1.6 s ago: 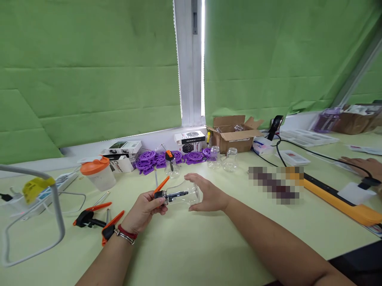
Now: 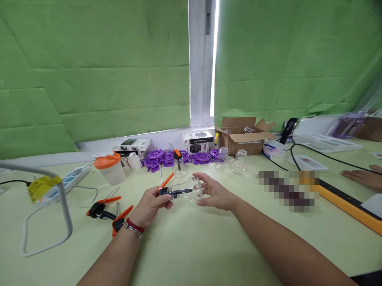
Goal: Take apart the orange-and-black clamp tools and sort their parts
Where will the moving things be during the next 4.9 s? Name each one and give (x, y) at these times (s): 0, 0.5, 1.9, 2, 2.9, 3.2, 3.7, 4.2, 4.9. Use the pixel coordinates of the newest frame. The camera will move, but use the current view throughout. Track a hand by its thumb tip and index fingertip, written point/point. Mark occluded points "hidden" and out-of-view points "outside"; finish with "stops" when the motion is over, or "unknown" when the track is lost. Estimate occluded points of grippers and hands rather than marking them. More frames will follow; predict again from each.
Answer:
right hand: (199, 205)/(193, 176) (199, 186)/(194, 189) (202, 178)/(197, 197) (201, 179)/(194, 187) (201, 179)/(199, 198) (199, 201)/(195, 172) (198, 186)/(193, 190) (199, 187)/(193, 178) (199, 179)/(195, 191)

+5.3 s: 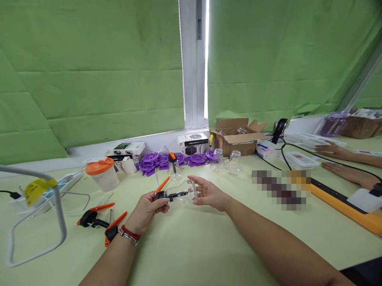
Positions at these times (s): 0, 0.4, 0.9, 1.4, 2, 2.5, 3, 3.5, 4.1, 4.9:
orange-and-black pump head: (164, 195) (164, 195) (164, 196) (165, 196) (165, 196) (166, 197) (165, 198) (165, 195) (179, 191) (191, 161)
clear plastic bottle: (183, 194) (184, 196) (184, 197) (185, 197) (186, 196) (186, 196) (186, 197) (187, 194) (190, 191) (192, 172)
left hand: (168, 199)/(166, 199) (168, 199)/(167, 201) (169, 200)/(167, 202) (169, 201)/(167, 203) (169, 202)/(167, 204) (169, 203)/(167, 205) (170, 203)/(167, 204) (170, 201)/(168, 202) (180, 207)/(178, 193) (150, 218)/(155, 219)
right hand: (195, 204)/(188, 177) (193, 194)/(188, 184) (192, 189)/(189, 192) (192, 186)/(189, 192) (193, 185)/(189, 191) (193, 186)/(189, 192) (193, 185)/(189, 191) (194, 183)/(188, 184) (190, 201)/(186, 180) (190, 177)/(193, 165)

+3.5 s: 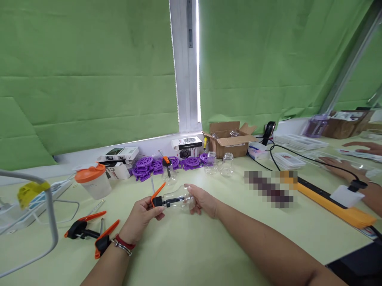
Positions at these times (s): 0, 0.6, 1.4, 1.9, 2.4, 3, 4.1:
orange-and-black pump head: (159, 201) (172, 196) (185, 164) (183, 160) stops
clear plastic bottle: (181, 199) (183, 196) (185, 175) stops
orange-and-black pump head: (103, 242) (103, 242) (103, 242) (114, 241) (113, 243) (113, 244) (148, 213)
clear plastic bottle: (211, 163) (211, 163) (211, 163) (211, 163) (211, 162) (210, 176) (194, 190)
left hand: (165, 206)/(162, 208) (174, 212)/(172, 198) (144, 226)/(149, 227) (125, 218)/(118, 222) (121, 224)/(117, 224) (123, 232)/(119, 230) (156, 204)/(151, 212)
right hand: (188, 187)/(183, 188) (185, 206)/(181, 184) (185, 181)/(188, 169) (191, 173)/(193, 168) (206, 164)/(218, 157) (205, 183)/(213, 175) (199, 207)/(197, 183)

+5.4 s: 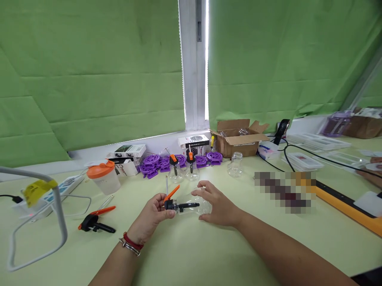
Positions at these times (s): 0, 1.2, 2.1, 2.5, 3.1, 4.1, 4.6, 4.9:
clear plastic bottle: (195, 206) (191, 204) (195, 209) (196, 209) (196, 207) (190, 201) (188, 197) (188, 197)
left hand: (177, 211)/(173, 201) (174, 206)/(175, 204) (178, 211)/(177, 206) (180, 215)/(175, 210) (182, 218)/(177, 208) (176, 211)/(172, 203) stops
right hand: (203, 219)/(192, 195) (203, 205)/(192, 203) (203, 222)/(195, 201) (203, 229)/(196, 195) (202, 188)/(196, 196) (202, 194)/(196, 190) (203, 194)/(196, 184) (203, 203)/(197, 181)

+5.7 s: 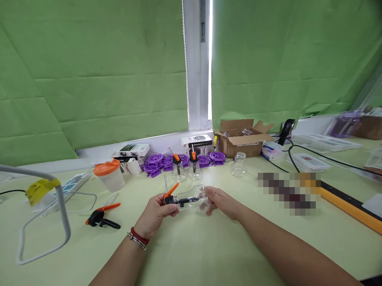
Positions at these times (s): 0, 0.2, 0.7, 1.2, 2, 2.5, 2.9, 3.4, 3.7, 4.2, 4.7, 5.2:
right hand: (207, 188)/(198, 192) (204, 204)/(199, 179) (205, 203)/(198, 181) (209, 187)/(197, 197) (205, 191)/(198, 200) (205, 206)/(199, 180) (206, 187)/(200, 205) (203, 209)/(198, 181) (204, 205)/(198, 182) (206, 189)/(196, 194) (203, 206)/(196, 182) (201, 193)/(197, 193)

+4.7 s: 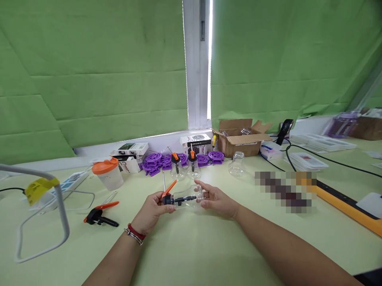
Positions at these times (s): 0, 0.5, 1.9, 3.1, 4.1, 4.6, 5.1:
orange-and-black pump head: (169, 199) (170, 200) (170, 198) (209, 161) (208, 156) stops
clear plastic bottle: (190, 197) (193, 200) (189, 197) (209, 174) (208, 168) stops
orange-and-black pump head: (97, 215) (97, 215) (97, 215) (111, 211) (151, 208) (153, 202) (145, 193)
clear plastic bottle: (237, 164) (237, 164) (237, 164) (237, 164) (237, 164) (237, 157) (192, 186)
left hand: (176, 207)/(173, 200) (178, 208)/(174, 203) (178, 204)/(173, 199) (126, 203)/(119, 204) (159, 199)/(156, 200) (162, 194)/(157, 197) (151, 184)/(149, 188)
right hand: (201, 204)/(195, 181) (200, 192)/(195, 192) (193, 207)/(189, 185) (207, 178)/(213, 165) (228, 167)/(245, 159) (227, 163)/(243, 158) (201, 197)/(196, 174)

